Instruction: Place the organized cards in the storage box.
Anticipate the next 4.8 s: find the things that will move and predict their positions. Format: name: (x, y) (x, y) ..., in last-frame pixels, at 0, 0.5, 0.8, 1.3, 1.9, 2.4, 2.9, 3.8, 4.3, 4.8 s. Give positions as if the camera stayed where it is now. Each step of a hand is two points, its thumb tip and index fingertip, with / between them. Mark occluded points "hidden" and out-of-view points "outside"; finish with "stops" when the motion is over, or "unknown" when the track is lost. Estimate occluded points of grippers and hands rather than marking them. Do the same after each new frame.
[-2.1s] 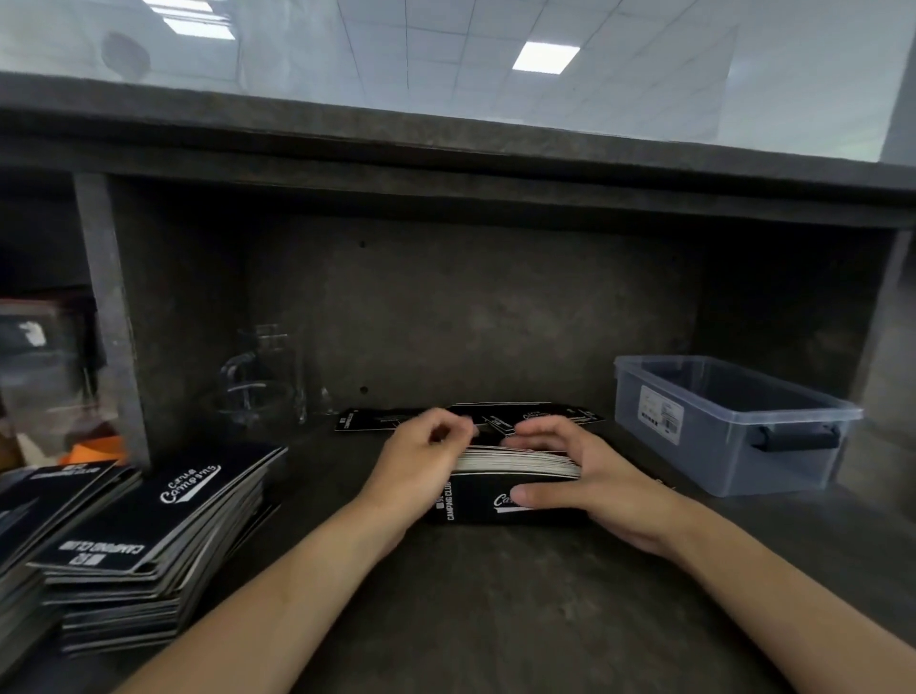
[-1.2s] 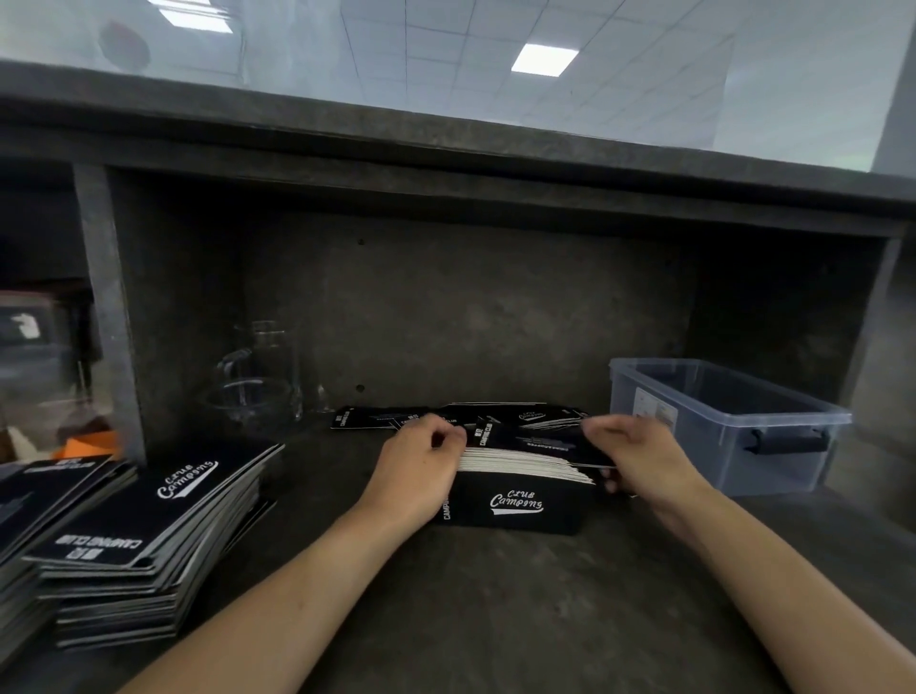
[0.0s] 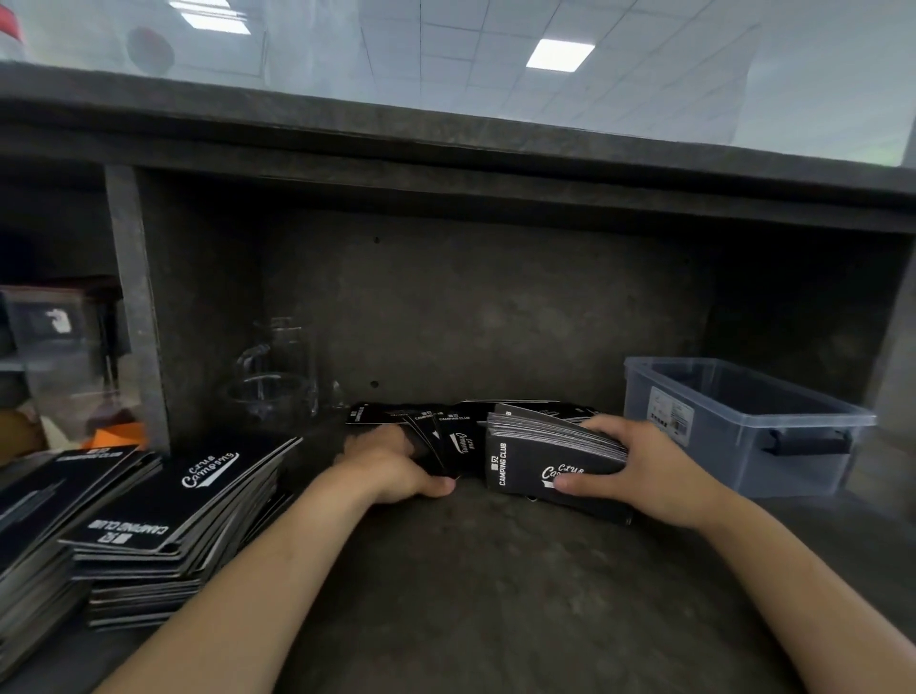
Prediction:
thick stack of black cards: (551, 461) (554, 444) (544, 457) (539, 440) (517, 482) (521, 487) (522, 486) (524, 494) stops
fanned bunch of black cards: (441, 442) (448, 433) (458, 445) (479, 460) (532, 408) (542, 418) hidden hidden hidden hidden
left hand: (458, 488)/(411, 455) (398, 429)/(408, 421) (424, 452)/(430, 436) (453, 428)/(465, 396) (447, 424)/(477, 425) (473, 436)/(499, 438) (505, 427)/(522, 432) (477, 434)/(484, 423) (477, 439)/(487, 455) (500, 431)/(479, 478)
right hand: (558, 485)/(562, 437) (564, 459)/(565, 427) (556, 472)/(550, 439) (560, 469)/(552, 433) (531, 511)/(535, 415) (532, 503)/(571, 356) (533, 524)/(534, 423) (565, 437)/(556, 437) (619, 384)/(613, 389) (577, 442)/(575, 469)

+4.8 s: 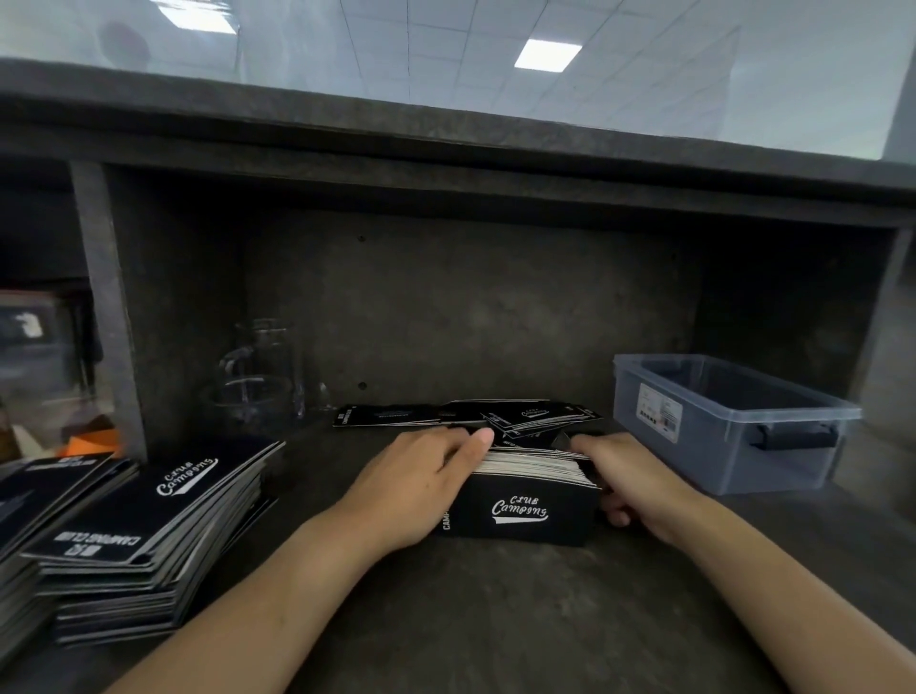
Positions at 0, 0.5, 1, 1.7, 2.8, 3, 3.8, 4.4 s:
thick stack of black cards: (515, 498) (516, 497) (489, 496) (487, 497) (495, 502) (495, 500) (498, 494) (496, 492)
single black card: hidden hidden (604, 472) (626, 489) (539, 422) (512, 444) hidden hidden
left hand: (488, 431)/(467, 479) (513, 522)/(489, 476) (484, 521)/(463, 479) (483, 518)/(463, 482) (484, 529)/(461, 466) (490, 533)/(482, 402) (499, 516)/(501, 440) (497, 515)/(494, 442)
right hand: (566, 440)/(564, 468) (595, 386)/(554, 435) (595, 496)/(616, 454) (592, 487)/(608, 462) (571, 425)/(566, 407) (553, 406)/(543, 454) (537, 416)/(547, 401) (542, 439)/(553, 422)

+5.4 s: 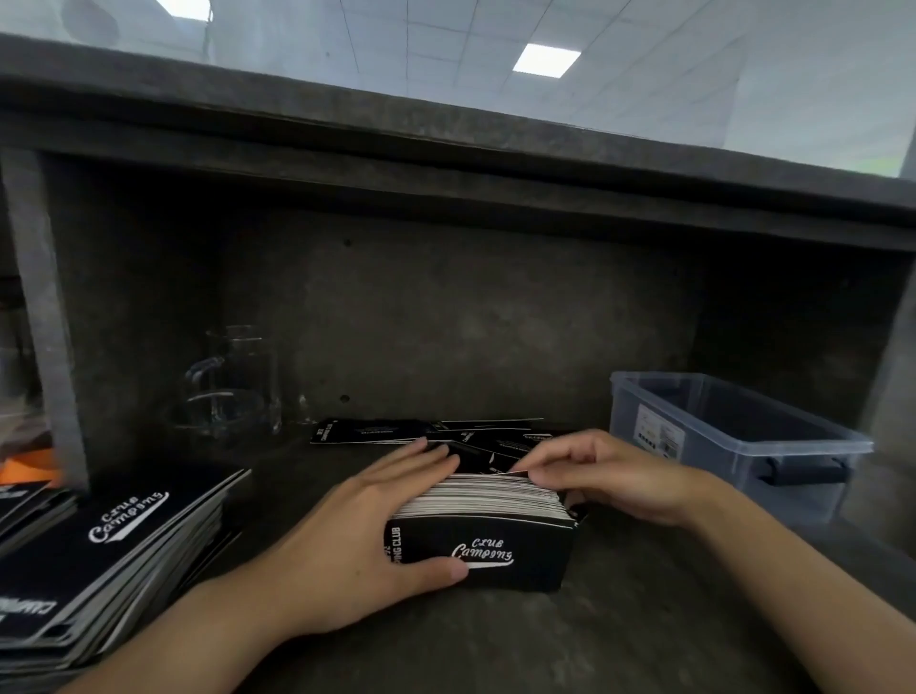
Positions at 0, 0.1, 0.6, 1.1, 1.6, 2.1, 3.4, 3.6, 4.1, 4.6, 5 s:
thick stack of black cards: (481, 535) (482, 536) (481, 535) (450, 518) (476, 567) (480, 566) (470, 546) (470, 545) (470, 544) (468, 539) (466, 537)
single black card: hidden hidden hidden (544, 511) (546, 444) (520, 498) hidden hidden hidden hidden hidden
few black cards: hidden hidden hidden hidden hidden hidden (471, 441) (469, 438) (514, 418) (503, 446) hidden
left hand: (470, 570)/(465, 444) (470, 571)/(465, 445) (471, 574)/(472, 448) (440, 557)/(453, 462) (454, 594)/(478, 505) (464, 594)/(469, 475) (455, 583)/(476, 489) (457, 580)/(474, 494) (458, 583)/(442, 411) (456, 571)/(464, 423) (459, 568)/(471, 469)
right hand: (532, 471)/(507, 474) (531, 476)/(509, 480) (513, 472)/(506, 501) (530, 522)/(515, 465) (567, 439)/(557, 439) (507, 472)/(503, 507) (515, 480)/(504, 468) (512, 465)/(511, 472) (492, 464)/(475, 453) (536, 449)/(523, 419) (505, 453)/(483, 478)

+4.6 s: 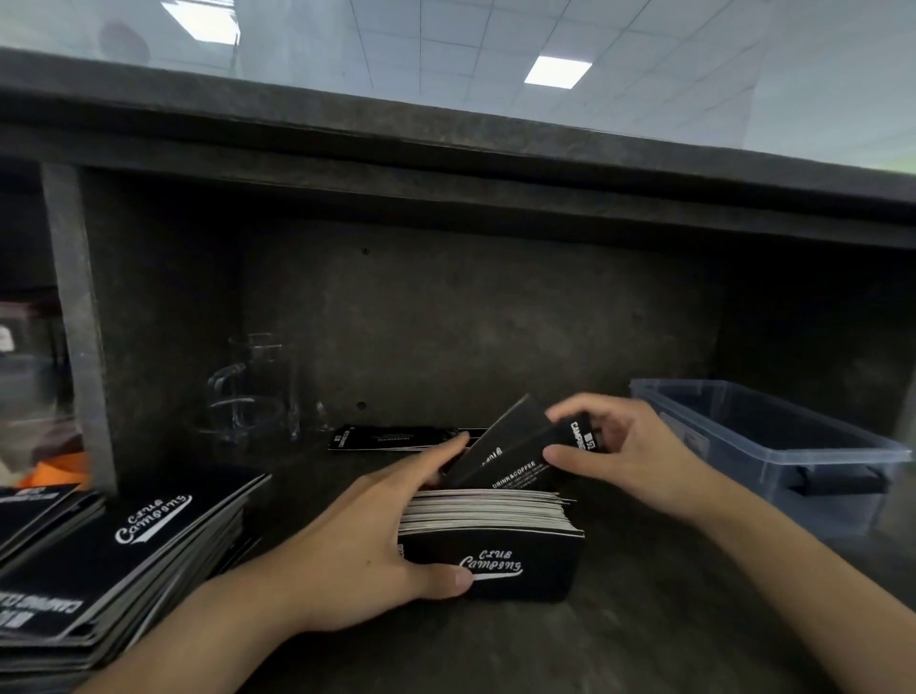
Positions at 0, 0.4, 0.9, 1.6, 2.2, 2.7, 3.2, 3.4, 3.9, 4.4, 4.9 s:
thick stack of black cards: (490, 547) (486, 545) (476, 563) (473, 565) (473, 565) (475, 565) (477, 564) (476, 564) (462, 546) stops
few black cards: hidden hidden (528, 478) (579, 502) (525, 483) (529, 499) (511, 497) (505, 492) hidden hidden hidden
single black card: hidden hidden hidden hidden hidden hidden hidden hidden hidden (563, 500) (526, 447)
left hand: (478, 579)/(484, 428) (480, 576)/(491, 475) (457, 592)/(480, 504) (451, 599)/(468, 520) (454, 603)/(471, 513) (452, 606)/(483, 467) (455, 609)/(462, 424) (452, 601)/(476, 510) (451, 587)/(484, 469) (446, 585)/(479, 469) (446, 588)/(456, 478)
right hand: (556, 456)/(542, 425) (524, 460)/(501, 485) (529, 522)/(524, 459) (549, 519)/(570, 497) (536, 507)/(507, 485) (526, 521)/(487, 474) (520, 489)/(494, 485) (497, 472)/(493, 520) (510, 514)/(476, 480) (556, 537)/(541, 453) (563, 427)/(554, 416)

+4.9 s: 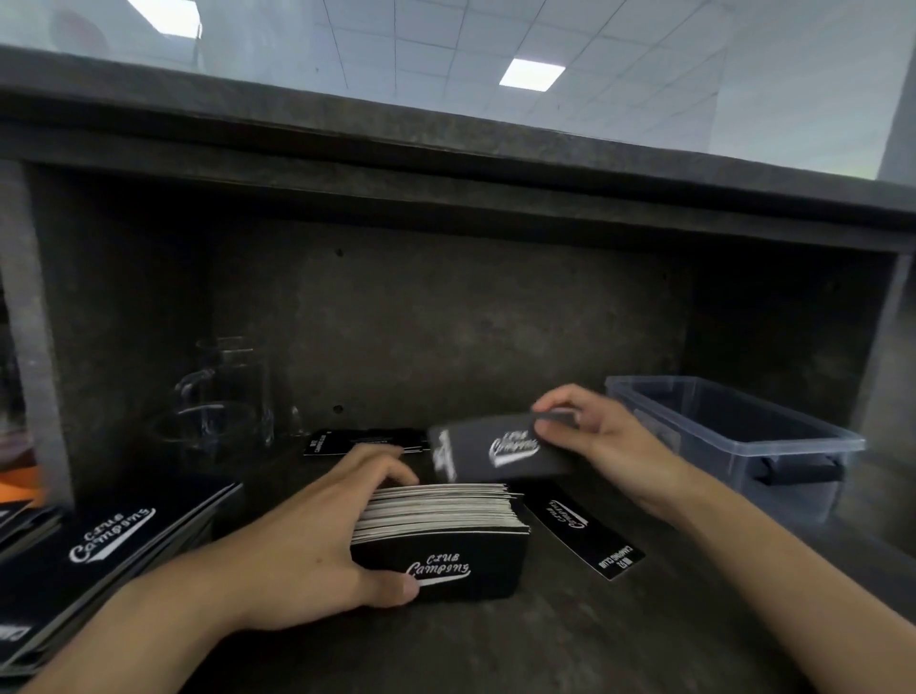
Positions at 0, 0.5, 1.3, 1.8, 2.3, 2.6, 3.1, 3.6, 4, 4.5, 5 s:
single black card: (504, 446) (457, 478) hidden hidden hidden hidden hidden hidden hidden hidden hidden
single black card: (580, 528) (592, 535) (607, 543) (557, 480) hidden hidden hidden hidden hidden hidden hidden
thin pile of black cards: (480, 433) (480, 433) (480, 433) (480, 433) (480, 433) (480, 433) (458, 419) (440, 465) (471, 471) (510, 425) (474, 455)
left hand: (424, 591)/(433, 479) (435, 582)/(447, 471) (431, 584)/(437, 496) (429, 581)/(435, 497) (432, 584)/(447, 451) (431, 581)/(447, 477) (434, 579)/(444, 474) (438, 591)/(447, 440) (435, 584)/(437, 457) (432, 590)/(414, 420) (432, 583)/(437, 436)
right hand: (540, 426)/(531, 415) (509, 408)/(454, 434) (567, 538)/(567, 492) (574, 413)/(562, 424) (499, 445)/(469, 497) (527, 466)/(518, 432) (485, 417)/(480, 407) (471, 456)/(447, 452) (492, 489)/(468, 473) (507, 422)/(496, 411) (485, 444)/(462, 457)

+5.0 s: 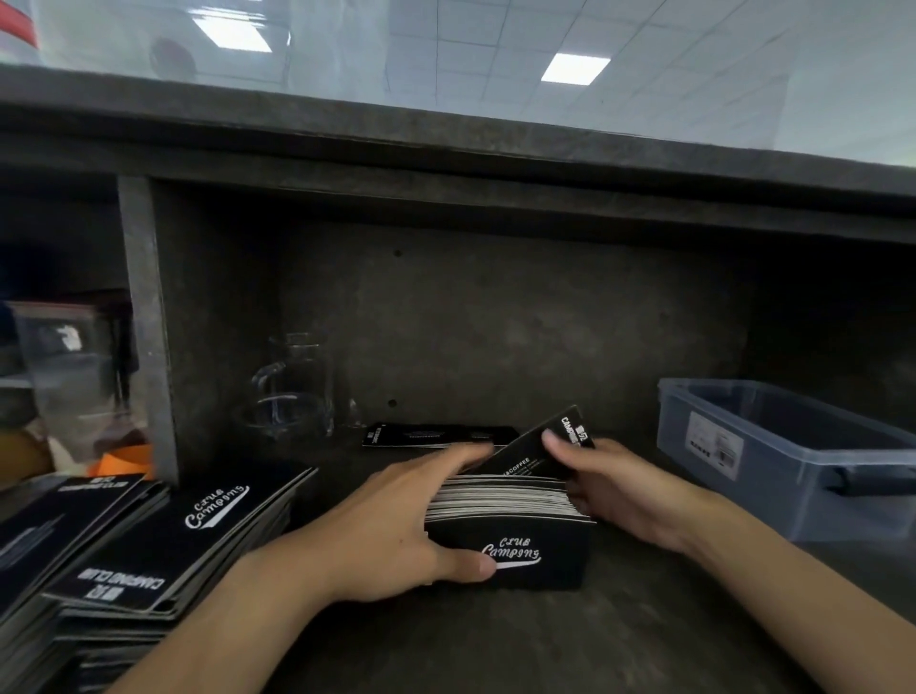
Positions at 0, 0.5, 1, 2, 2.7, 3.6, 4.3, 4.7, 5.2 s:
small pile of black cards: (437, 435) (437, 435) (437, 435) (437, 435) (437, 435) (487, 443) (473, 435) (467, 437) (481, 424)
left hand: (496, 571)/(498, 432) (498, 573)/(498, 436) (494, 564)/(481, 458) (498, 576)/(494, 431) (498, 569)/(487, 483) (498, 576)/(489, 482) (497, 571)/(481, 474) stops
right hand: (543, 441)/(518, 454) (546, 452)/(515, 470) (536, 451)/(495, 463) (545, 461)/(548, 486) (509, 456)/(508, 431) (557, 437)/(543, 429) (523, 428)/(513, 434) (483, 456)/(498, 424) (521, 452)/(511, 452)

